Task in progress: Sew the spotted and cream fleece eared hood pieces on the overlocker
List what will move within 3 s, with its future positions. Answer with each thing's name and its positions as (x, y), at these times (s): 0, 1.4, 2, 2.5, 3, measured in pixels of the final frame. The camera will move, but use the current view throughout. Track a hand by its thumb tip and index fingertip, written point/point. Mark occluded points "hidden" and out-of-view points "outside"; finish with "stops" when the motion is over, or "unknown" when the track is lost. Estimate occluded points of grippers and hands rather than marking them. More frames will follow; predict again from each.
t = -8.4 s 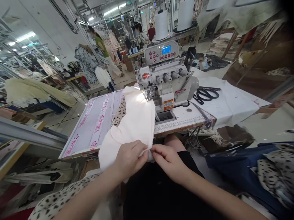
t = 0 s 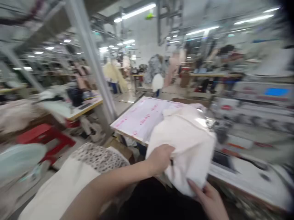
cream fleece and spotted hood piece: (184, 147) (189, 146) (194, 144) (197, 143) (192, 142)
left hand: (172, 157)/(177, 153) (203, 202)/(213, 202) (216, 134)/(215, 134) (217, 136)/(218, 137) (212, 134)/(218, 134)
right hand: (188, 182)/(187, 182) (220, 154)/(213, 154) (212, 153)/(214, 163) (216, 156)/(221, 167) (211, 151)/(219, 161)

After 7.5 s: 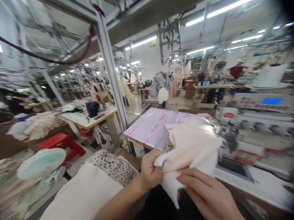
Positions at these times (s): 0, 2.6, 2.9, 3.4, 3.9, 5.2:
cream fleece and spotted hood piece: (191, 150) (205, 152) (208, 152) (206, 149) (201, 146) (198, 146)
left hand: (164, 163)/(168, 162) (235, 202)/(240, 206) (217, 137)/(218, 135) (213, 135)/(214, 134) (212, 127)/(210, 130) (203, 185)/(208, 184)
right hand: (186, 189)/(177, 186) (229, 166)/(230, 178) (236, 166)/(230, 174) (230, 160)/(229, 171) (224, 149)/(231, 159) (199, 187)/(193, 186)

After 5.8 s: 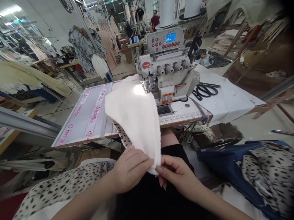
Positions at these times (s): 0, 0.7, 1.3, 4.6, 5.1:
cream fleece and spotted hood piece: (136, 119) (135, 118) (135, 117) (133, 95) (128, 88)
right hand: (156, 168)/(158, 175) (157, 158)/(160, 171) (157, 157)/(160, 171) (160, 118)/(153, 123) (155, 107)/(150, 109)

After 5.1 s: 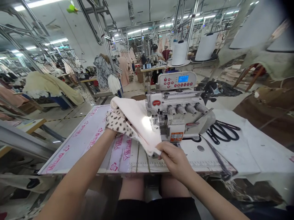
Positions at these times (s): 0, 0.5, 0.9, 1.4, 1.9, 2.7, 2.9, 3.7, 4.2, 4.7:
cream fleece and spotted hood piece: (134, 124) (130, 122) (127, 120) (129, 122) (131, 122) (133, 123) (133, 123) (131, 121) (127, 118) (122, 118)
right hand: (163, 153)/(157, 156) (160, 147)/(154, 149) (159, 147)/(153, 149) (160, 147)/(154, 150) (160, 147)/(156, 147) (161, 149)/(157, 148) (161, 149)/(157, 148) (163, 146)/(158, 148) (162, 136)/(157, 138) (166, 152)/(164, 154)

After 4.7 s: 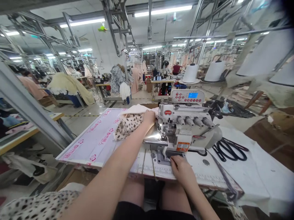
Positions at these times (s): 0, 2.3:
cream fleece and spotted hood piece: (133, 122) (114, 164)
left hand: (157, 117)/(155, 116) outside
right hand: (172, 160)/(170, 161) (133, 174)/(133, 168)

